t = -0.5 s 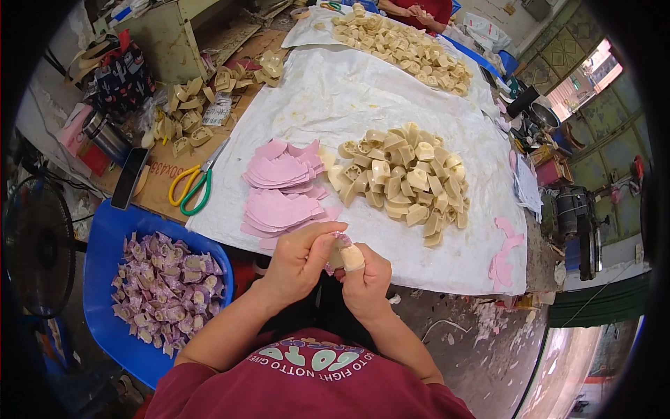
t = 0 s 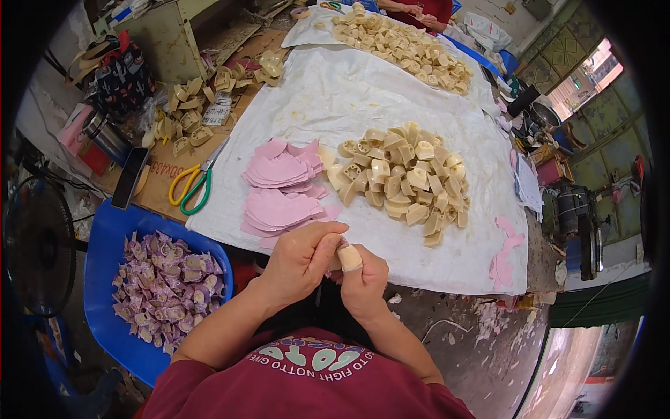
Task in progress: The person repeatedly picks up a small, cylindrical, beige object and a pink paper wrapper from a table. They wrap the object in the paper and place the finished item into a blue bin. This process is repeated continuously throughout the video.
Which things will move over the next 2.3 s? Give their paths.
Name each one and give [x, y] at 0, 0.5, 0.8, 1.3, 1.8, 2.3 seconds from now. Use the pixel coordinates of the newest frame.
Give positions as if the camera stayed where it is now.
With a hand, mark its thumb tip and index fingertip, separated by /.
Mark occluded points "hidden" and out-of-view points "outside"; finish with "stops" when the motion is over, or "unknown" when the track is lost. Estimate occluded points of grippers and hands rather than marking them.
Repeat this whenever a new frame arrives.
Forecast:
beige piece in glittery pink wrapper: [338, 252] [336, 246] [335, 243] [336, 220] [343, 226] [337, 240]
left hand: [331, 236]/[344, 221] [332, 254]/[339, 230] [335, 247]/[338, 236] [340, 240]/[338, 222] [344, 253]/[344, 235] [338, 253]/[335, 236]
right hand: [347, 249]/[336, 259] [361, 236]/[346, 270] [355, 240]/[350, 245] [370, 217]/[359, 215] [362, 232]/[356, 216] [346, 234]/[344, 218]

